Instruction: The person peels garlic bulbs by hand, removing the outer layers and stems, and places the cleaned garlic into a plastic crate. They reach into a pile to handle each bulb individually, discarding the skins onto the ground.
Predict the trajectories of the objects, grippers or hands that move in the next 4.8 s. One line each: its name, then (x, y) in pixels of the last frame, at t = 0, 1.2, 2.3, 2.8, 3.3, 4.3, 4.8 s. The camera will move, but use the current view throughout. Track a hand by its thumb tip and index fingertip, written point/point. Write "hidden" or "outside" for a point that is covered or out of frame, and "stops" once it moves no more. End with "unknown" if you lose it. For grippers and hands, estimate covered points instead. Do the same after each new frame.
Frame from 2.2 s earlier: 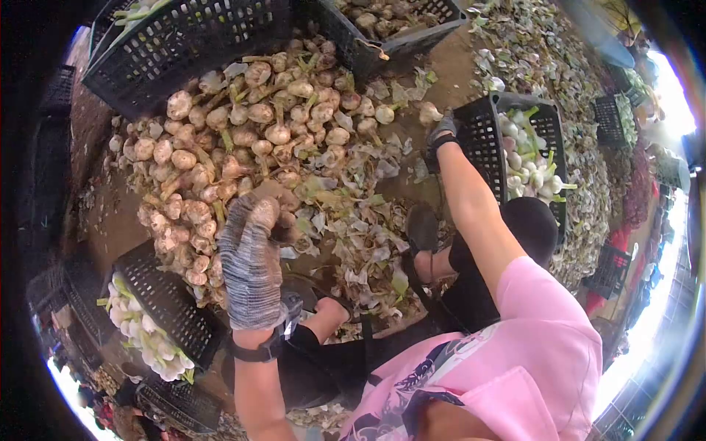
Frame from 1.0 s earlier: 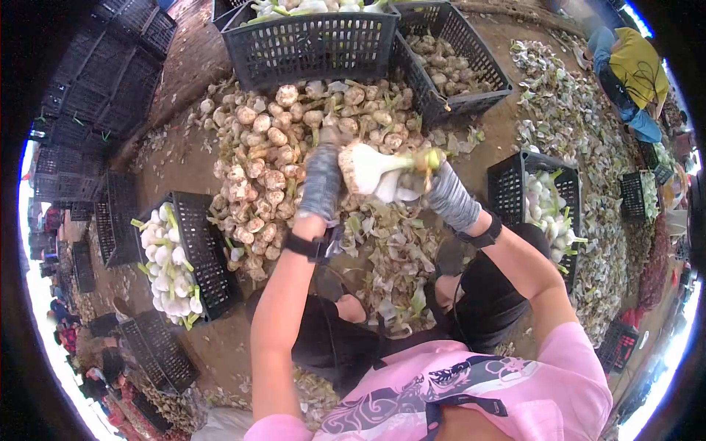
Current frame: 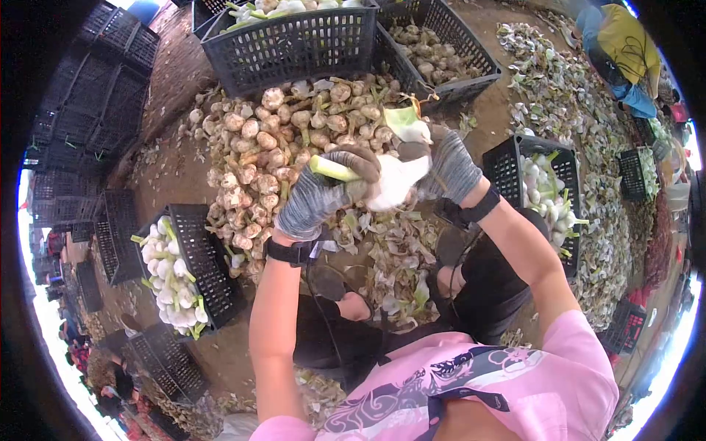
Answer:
garlic bulb with stem: (383, 183) (341, 152) (364, 157) (346, 156) (308, 101) hidden hidden
left hand: (359, 179)/(360, 155) (310, 146)/(322, 145) (338, 151)/(338, 150) (313, 147)/(336, 139) (287, 86)/(294, 87) (340, 103)/(330, 86) (374, 120)/(365, 94)
right hand: (416, 127)/(404, 137) (430, 182)/(397, 166) (383, 167)/(384, 147) (382, 161)/(381, 133) (379, 170)/(373, 166) (399, 197)/(396, 193) (410, 116)/(412, 117)

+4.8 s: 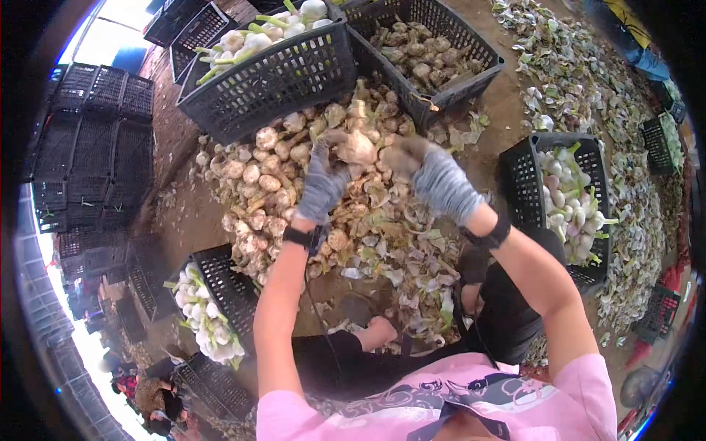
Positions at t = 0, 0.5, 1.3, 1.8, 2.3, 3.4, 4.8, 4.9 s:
garlic bulb with stem: (356, 148) (354, 219) (340, 227) (354, 236) (322, 210) (215, 98) hidden hidden
left hand: (360, 165)/(344, 136) (387, 249)/(339, 192) (305, 209)/(332, 205) (344, 236)/(339, 220) (292, 214)/(299, 195) (196, 115)/(207, 109) (370, 230)/(343, 201) (371, 240)/(339, 206)
right hand: (393, 162)/(399, 156) (370, 200)/(368, 192) (376, 230)/(363, 214) (392, 194)/(379, 189) (426, 190)/(399, 193) (391, 212)/(395, 198) (366, 193)/(370, 185) (365, 199)/(369, 191)

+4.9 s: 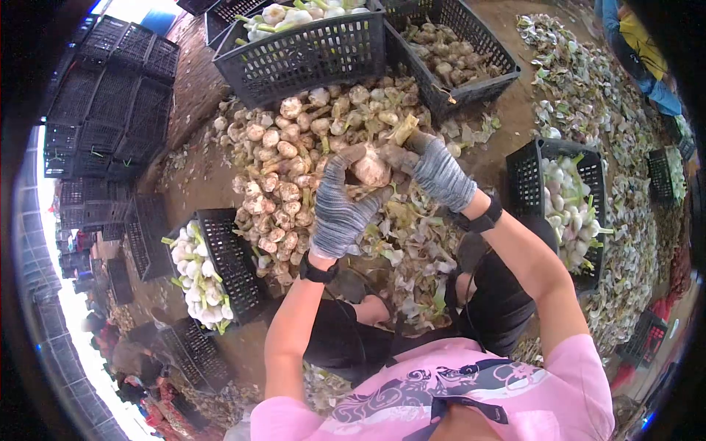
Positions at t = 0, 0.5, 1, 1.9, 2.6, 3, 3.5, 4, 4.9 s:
garlic bulb with stem: (372, 166) (358, 172) (363, 165) (368, 192) (341, 168) (257, 44) hidden hidden hidden
garlic bulb with stem: hidden hidden hidden hidden hidden hidden hidden (293, 134) (366, 162)
left hand: (389, 191)/(366, 154) (330, 156)/(359, 156) (354, 162)/(353, 151) (351, 178)/(357, 171) (319, 164)/(327, 163) (243, 43)/(252, 46) (293, 132)/(287, 122) (305, 142)/(285, 126) (378, 188)/(349, 146)
right hand: (388, 153)/(391, 151) (386, 183)/(387, 174) (392, 183)/(388, 156) (409, 154)/(401, 159) (407, 213)/(404, 203) (416, 196)/(417, 191) (415, 206)/(413, 203) (398, 211)/(400, 204) (391, 158)/(385, 155)

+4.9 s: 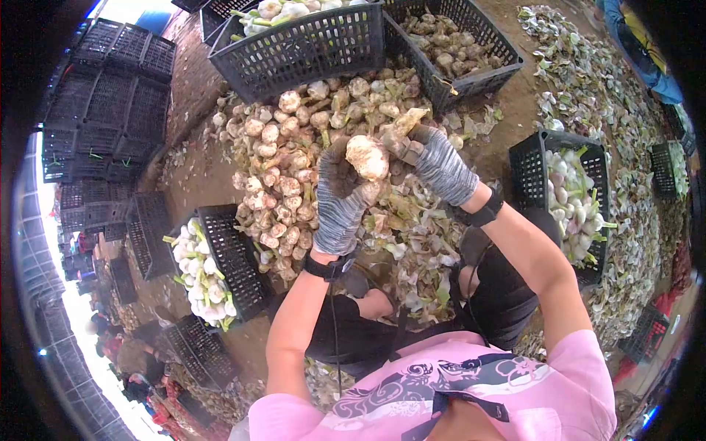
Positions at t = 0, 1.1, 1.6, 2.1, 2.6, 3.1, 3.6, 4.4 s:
garlic bulb with stem: (367, 157) (356, 150) (356, 166) (367, 172) (356, 167) (373, 176) (372, 178) (344, 158)
left hand: (380, 184)/(349, 141) (353, 155)/(345, 135) (333, 142)/(361, 152) (356, 162)/(354, 151) (343, 163)/(342, 151) (367, 173)/(363, 159) (361, 171)/(360, 160) (322, 160)/(333, 156)
right hand: (392, 152)/(386, 149) (382, 155)/(381, 146) (383, 179)/(380, 163) (389, 171)/(382, 155) (405, 218)/(390, 185) (397, 158)/(397, 143) (389, 163)/(389, 159) (423, 149)/(408, 139)

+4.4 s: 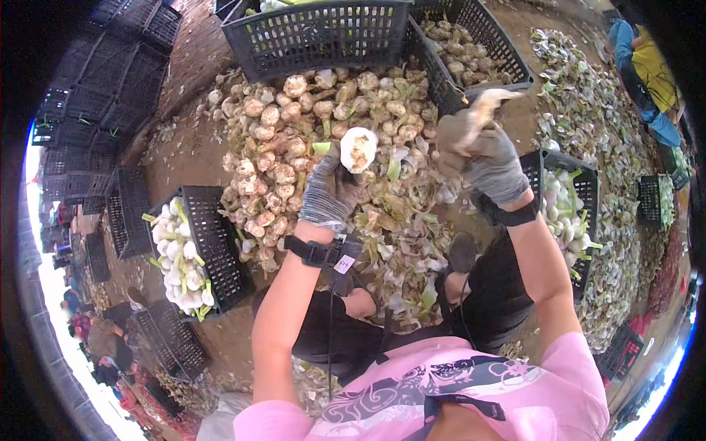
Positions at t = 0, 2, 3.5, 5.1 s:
garlic bulb with stem: hidden hidden (389, 159) (380, 184)
left hand: (335, 148)/(346, 145) (279, 86)/(277, 77) (410, 189)/(377, 135) (364, 167)/(366, 159)
right hand: (453, 151)/(437, 139) (396, 181)/(397, 172) (416, 148)/(412, 144) (421, 150)/(409, 147)

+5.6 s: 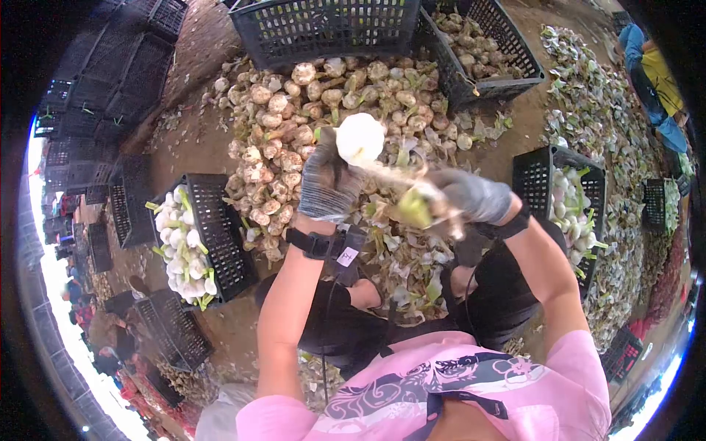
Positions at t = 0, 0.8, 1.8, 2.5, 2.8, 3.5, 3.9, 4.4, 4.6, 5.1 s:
garlic bulb with stem: (360, 139) outside hidden hidden hidden hidden hidden hidden hidden hidden
garlic bulb with stem: hidden hidden (345, 122) (395, 149) (383, 155) (402, 176) (394, 177) (367, 139) (383, 143) (391, 148)
left hand: (325, 133)/(353, 127) outside (354, 134)/(338, 109) (396, 160)/(388, 130) (361, 142)/(386, 143) (406, 167)/(395, 150) (373, 155)/(386, 145) (338, 135)/(347, 133) (358, 141)/(361, 138) (372, 146)/(366, 140)
right hand: (434, 209)/(411, 190) (426, 200)/(424, 194) (398, 171)/(394, 162) (423, 149)/(415, 140) (420, 159)/(416, 152) (424, 161)/(414, 149) (418, 162)/(410, 163) (443, 170)/(435, 136) (402, 170)/(408, 132) (406, 164)/(413, 141)

